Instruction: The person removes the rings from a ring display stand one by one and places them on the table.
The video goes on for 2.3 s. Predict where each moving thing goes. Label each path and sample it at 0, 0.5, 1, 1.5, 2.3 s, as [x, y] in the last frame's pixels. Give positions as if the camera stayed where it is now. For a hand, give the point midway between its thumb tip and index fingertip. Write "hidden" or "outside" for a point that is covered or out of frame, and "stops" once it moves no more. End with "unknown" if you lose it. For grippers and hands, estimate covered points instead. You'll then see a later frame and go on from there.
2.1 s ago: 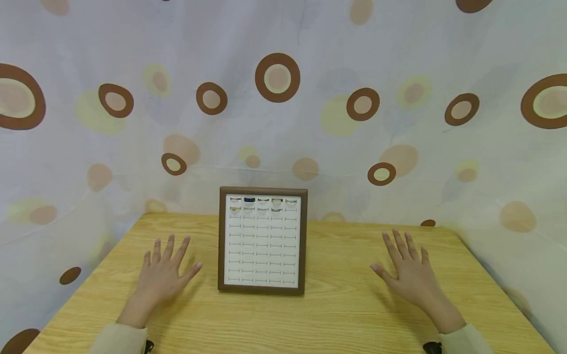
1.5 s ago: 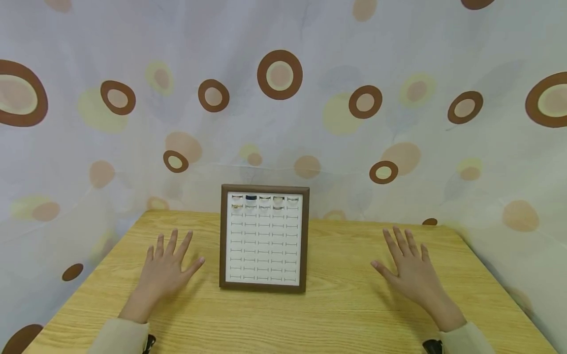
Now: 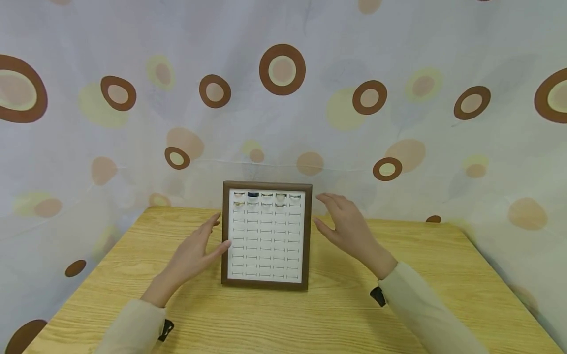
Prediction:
right hand: [321, 208] [306, 199] [299, 196] stops

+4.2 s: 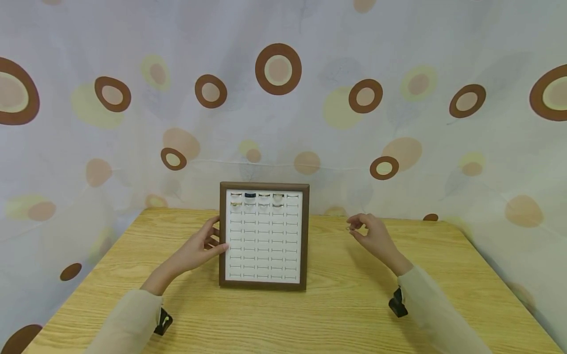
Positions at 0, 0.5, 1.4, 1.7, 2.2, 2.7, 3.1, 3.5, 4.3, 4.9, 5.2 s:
silver ring: [350, 228] [357, 248] [360, 259] stops
right hand: [352, 226] [360, 246] [364, 255] [363, 254] [359, 241] [344, 229] [329, 222] [314, 212] [289, 198] [282, 196] [282, 195]

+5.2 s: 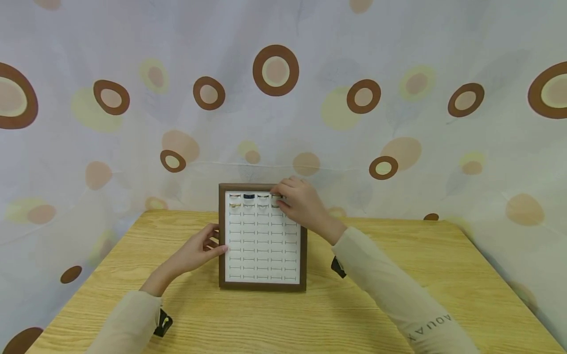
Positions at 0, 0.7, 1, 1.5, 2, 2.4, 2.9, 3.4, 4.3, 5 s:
pale gold band ring: [277, 198] [277, 197] [277, 197] [276, 198] [277, 199] [281, 201] [312, 208] [344, 233] [346, 255] [346, 255]
right hand: [281, 196] [281, 196] [281, 196] [282, 197] [283, 199] [286, 201] [316, 208] [345, 230] [348, 253] [349, 250]

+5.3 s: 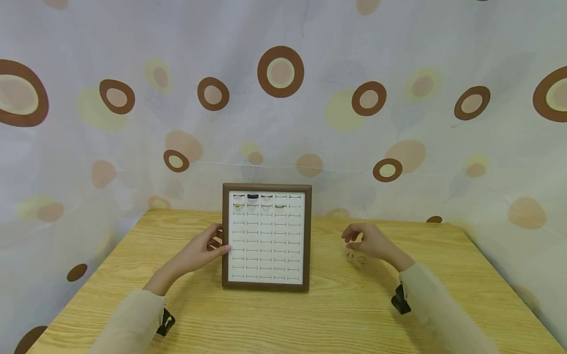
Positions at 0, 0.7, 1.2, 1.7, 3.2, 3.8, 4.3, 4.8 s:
right hand: [349, 240] [332, 217] [309, 211] [290, 209] [284, 204] stops

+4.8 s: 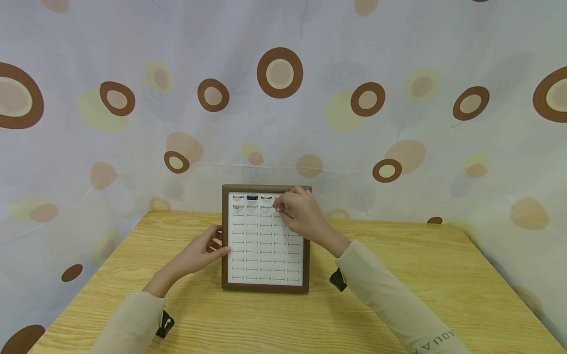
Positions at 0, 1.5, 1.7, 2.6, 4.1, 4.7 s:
thin gold ring: [279, 208] [335, 246] [346, 253] [358, 269] [358, 270] hidden
right hand: [285, 209] [338, 243] [348, 251] [360, 266] [311, 215] [285, 204]

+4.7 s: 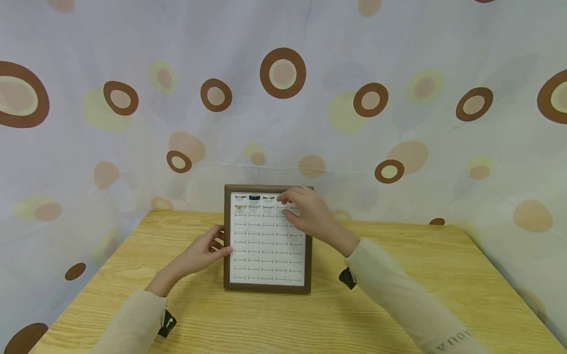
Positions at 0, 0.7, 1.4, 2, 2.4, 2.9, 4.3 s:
dark patterned metal ring: [268, 198] [268, 198] [269, 198] [268, 197] [268, 198] [269, 198] [322, 215]
right hand: [287, 204] [274, 197] [273, 196] [273, 195] [273, 196] [274, 197] [327, 215]

